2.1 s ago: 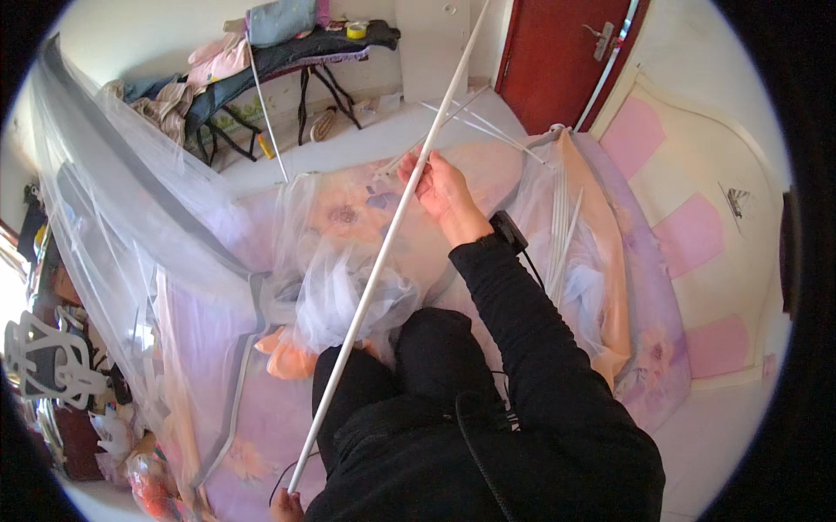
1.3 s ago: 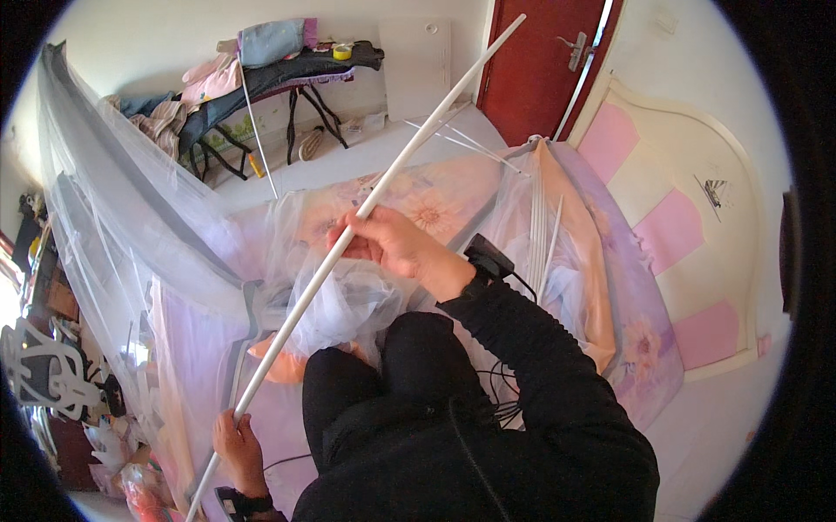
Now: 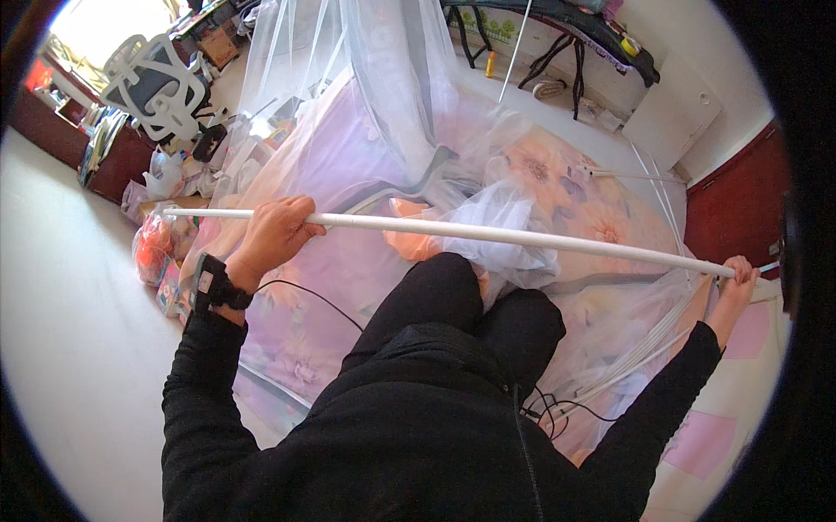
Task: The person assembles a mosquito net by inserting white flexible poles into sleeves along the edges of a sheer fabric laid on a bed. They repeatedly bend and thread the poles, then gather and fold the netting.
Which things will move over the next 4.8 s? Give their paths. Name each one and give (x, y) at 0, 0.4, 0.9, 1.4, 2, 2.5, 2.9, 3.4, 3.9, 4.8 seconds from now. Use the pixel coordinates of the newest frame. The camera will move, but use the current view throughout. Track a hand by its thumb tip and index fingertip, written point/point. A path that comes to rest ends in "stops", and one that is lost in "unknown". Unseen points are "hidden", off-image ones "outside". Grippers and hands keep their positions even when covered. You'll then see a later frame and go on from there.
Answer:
white pole end section: (738, 273) (736, 278) (731, 265) (630, 365) hidden hidden hidden hidden hidden hidden
white pole middle section: (536, 239) (546, 235) (555, 183) (543, 192) (645, 286) (694, 283) (707, 294) (695, 302) (696, 322) (712, 292)
white pole end section: (255, 215) (252, 203) (277, 230) (315, 233) (385, 243) (443, 283) (455, 297) (434, 269) (450, 242) (470, 277)
left hand: (322, 230)/(303, 220) (325, 211)/(310, 209) (267, 213)/(260, 231) (315, 232)/(302, 236) (489, 273)/(477, 260) (473, 295)/(446, 283) (469, 310)/(438, 311) (439, 269)/(426, 265) (463, 250)/(438, 240) (466, 285)/(451, 278)
right hand: (760, 263)/(749, 276) (758, 274)/(745, 284) (747, 262)/(747, 264) (629, 361)/(634, 362) (642, 267)/(619, 274) (707, 266)/(673, 295) (726, 283)/(694, 307) (720, 287)/(691, 310) (723, 307)/(698, 328) (727, 288)/(722, 283)

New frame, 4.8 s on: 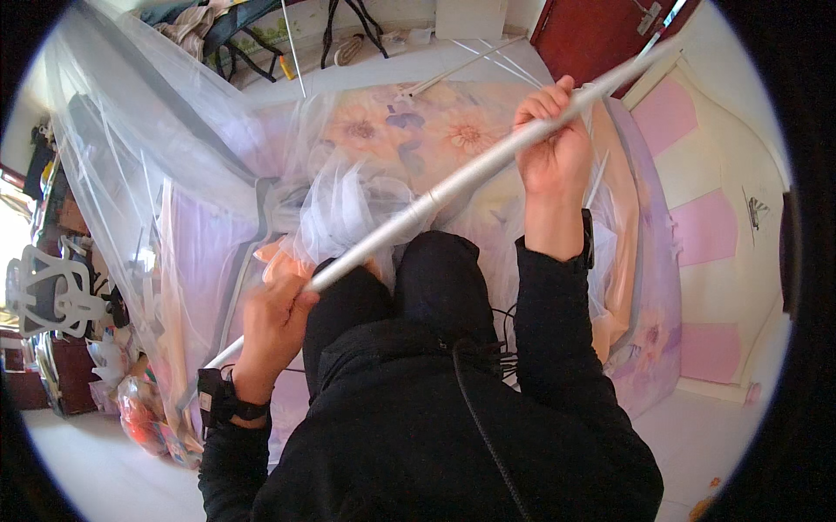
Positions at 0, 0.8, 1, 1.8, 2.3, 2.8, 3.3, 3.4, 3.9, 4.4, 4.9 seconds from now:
white pole middle section: (568, 108) (575, 114) (589, 134) (351, 145) (584, 228) hidden hidden hidden hidden hidden hidden
white pole end section: (313, 284) (339, 305) (340, 307) (311, 48) hidden hidden hidden hidden hidden hidden hidden
sheer mosquito net: (350, 209) (350, 209) (350, 209) (350, 209) (350, 209) (350, 209) (350, 209) (350, 209) (350, 209) (356, 214) (319, 212)
left hand: (315, 293)/(300, 297) (346, 315)/(333, 331) (326, 317)/(320, 330) (276, 132)/(266, 109) (316, 254)/(318, 258) (323, 287)/(323, 291) (329, 321)/(327, 321) (326, 326)/(325, 326) (316, 298)/(312, 297) (344, 236)/(326, 193) (292, 215)/(299, 208)
right hand: (585, 91)/(571, 91) (627, 90)/(597, 91) (639, 94)/(626, 99) (424, 212)/(425, 194) (576, 256)/(587, 244) (568, 260)/(571, 262) (588, 276)/(593, 278) (590, 267)/(598, 268) (548, 242)/(548, 231) (469, 272)/(462, 262) (406, 175)/(406, 168)

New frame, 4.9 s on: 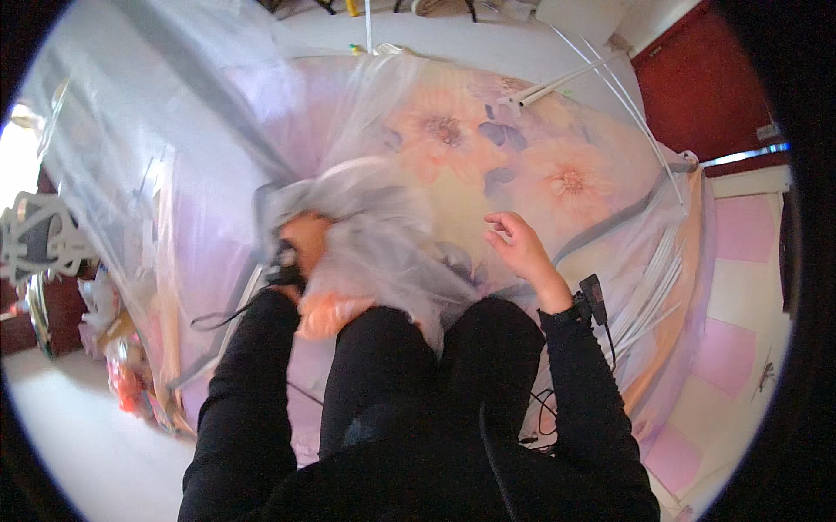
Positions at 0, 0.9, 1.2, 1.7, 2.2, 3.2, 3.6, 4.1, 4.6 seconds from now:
white pole end section: (538, 94) (543, 101) (553, 133) (549, 136) (564, 111) (622, 452) (600, 482) (611, 467) outside
white pole middle section: hidden (572, 67) (579, 83) (577, 80) (583, 56) (709, 291) (722, 281) (736, 307) hidden
white pole end section: hidden (592, 30) (586, 31) (585, 32) (585, 19) (760, 140) hidden hidden hidden
sheer mosquito net: (359, 228) (342, 260) (347, 269) (364, 275) (359, 258) (355, 277) (454, 489) stops
left hand: (323, 231)/(334, 220) (321, 261)/(319, 249) (327, 276)/(330, 266) (347, 277)/(349, 267) (331, 270)/(329, 266) (383, 299)/(381, 262) (692, 290)/(677, 228) (740, 373)/(747, 350) unknown
right hand: (490, 233)/(491, 218) (532, 112)/(526, 123) (538, 165)/(529, 172) (529, 168)/(525, 175) (550, 145)/(546, 159) (598, 447)/(589, 453) (573, 484)/(574, 481) (594, 464)/(598, 458) (632, 511)/outside

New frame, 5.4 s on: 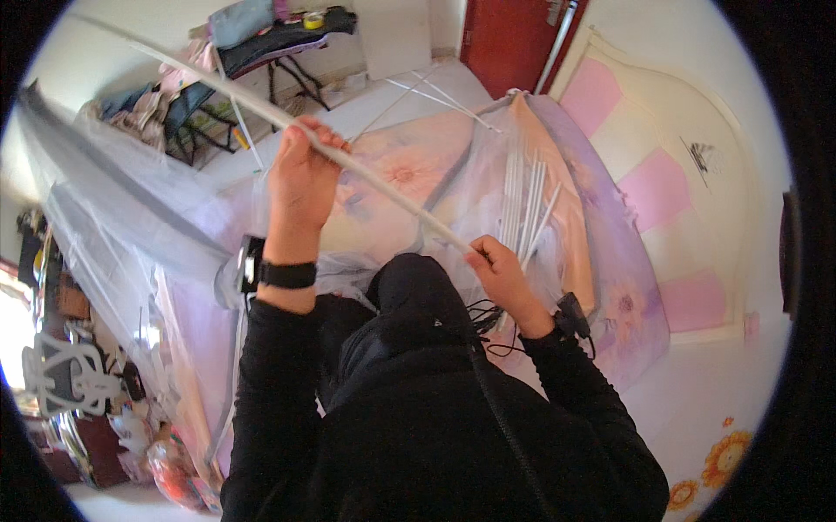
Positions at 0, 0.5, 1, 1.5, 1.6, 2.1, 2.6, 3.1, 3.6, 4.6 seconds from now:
white pole end section: (490, 262) (499, 311) (522, 245) (513, 217) stops
white pole middle section: (333, 154) (338, 202) (320, 191) (342, 199) (357, 201) (404, 195) (339, 289) (409, 252) (444, 280) (487, 282)
white pole end section: (163, 59) (172, 76) (158, 93) (222, 22) (236, 15) (201, 52) (93, 158) (132, 180) (154, 177) (209, 205)
left hand: (291, 125)/(312, 123) (282, 164)/(294, 159) (267, 158)/(273, 154) (372, 225)/(369, 219) (392, 230)/(389, 223) (248, 164)/(277, 152) (134, 185)/(153, 202) (171, 184)/(197, 180) (206, 190)/(215, 175) (217, 201)/(218, 197)
right hand: (466, 257)/(472, 253) (478, 309)/(481, 302) (516, 273)/(518, 270) (479, 195)/(479, 183) (434, 203)/(426, 192) (459, 245)/(455, 263) (463, 327)/(469, 348) (450, 280)/(462, 280) (458, 296)/(466, 297) (472, 286)/(482, 283)

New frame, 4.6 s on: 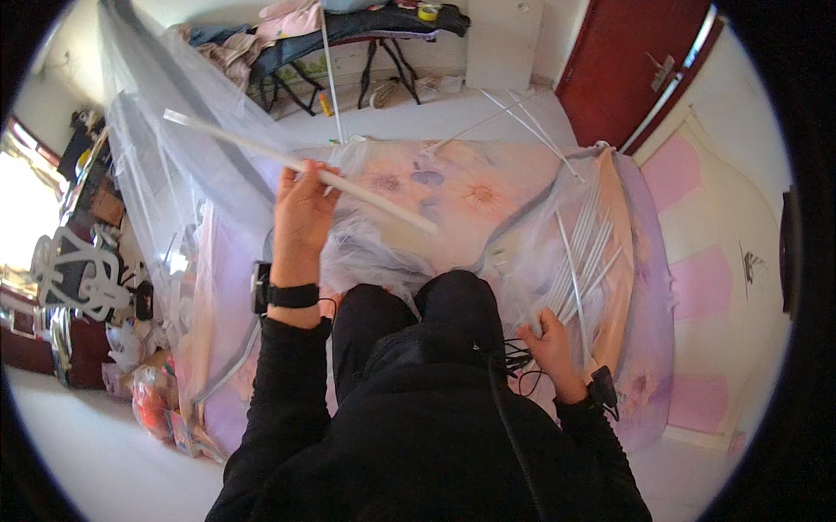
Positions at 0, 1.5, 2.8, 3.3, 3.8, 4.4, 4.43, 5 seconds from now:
white pole middle section: (538, 326) (558, 180) (602, 276) hidden hidden hidden hidden hidden
white pole end section: (300, 167) (551, 179) (598, 272) hidden hidden hidden hidden hidden
long white flexible pole: (544, 132) (544, 132) (544, 132) (548, 135) (526, 134) (529, 177) (534, 182) (491, 114)
short white pole section: hidden hidden hidden hidden hidden (536, 297) (540, 303) (555, 340)
left hand: (311, 166)/(313, 162) (478, 240)/(482, 215) (442, 261)/(442, 257) (427, 273)/(427, 271) (415, 277)/(414, 275) (406, 276)/(404, 271) (405, 277)/(403, 272) (397, 199)/(399, 187)
right hand: (524, 326)/(532, 325) (500, 194)/(505, 195) (574, 312)/(583, 310) (575, 197)/(582, 191) (541, 198)/(538, 207) (539, 267)/(531, 278) (543, 274)/(535, 285) (551, 345)/(555, 359)

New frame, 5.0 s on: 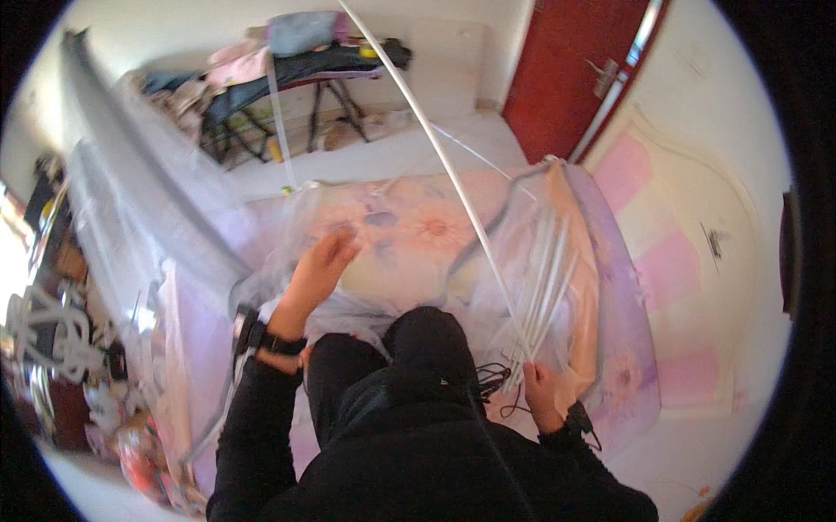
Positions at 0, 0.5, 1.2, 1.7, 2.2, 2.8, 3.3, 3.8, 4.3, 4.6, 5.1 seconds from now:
long white flexible pole: (438, 150) (263, 219) (220, 267) (207, 353) (240, 391) (302, 313) (126, 365) (173, 297) (196, 288) (201, 284) (202, 211)
short white pole section: (529, 359) (515, 351) (549, 327) (550, 345) (542, 385) (536, 305) (442, 409) (429, 314) (439, 319) (449, 308) (365, 244)
left hand: (353, 251)/(354, 237) (294, 202)/(314, 199) (168, 223)/(186, 206) (92, 287)/(105, 285) (71, 309)/(77, 300) (79, 300)/(84, 308) (46, 341)/(69, 370) (81, 296)/(118, 297) (122, 275)/(156, 276) (130, 281)/(159, 273) (361, 274)/(371, 267)
right hand: (526, 364)/(532, 376) (533, 376)/(541, 381) (587, 349)/(592, 341) (596, 355)/(601, 350) (558, 392)/(561, 393) (506, 313)/(521, 315) (421, 407)/(449, 421) (409, 320)/(427, 312) (421, 323)/(425, 322) (433, 312)/(446, 304) (365, 253)/(358, 234)

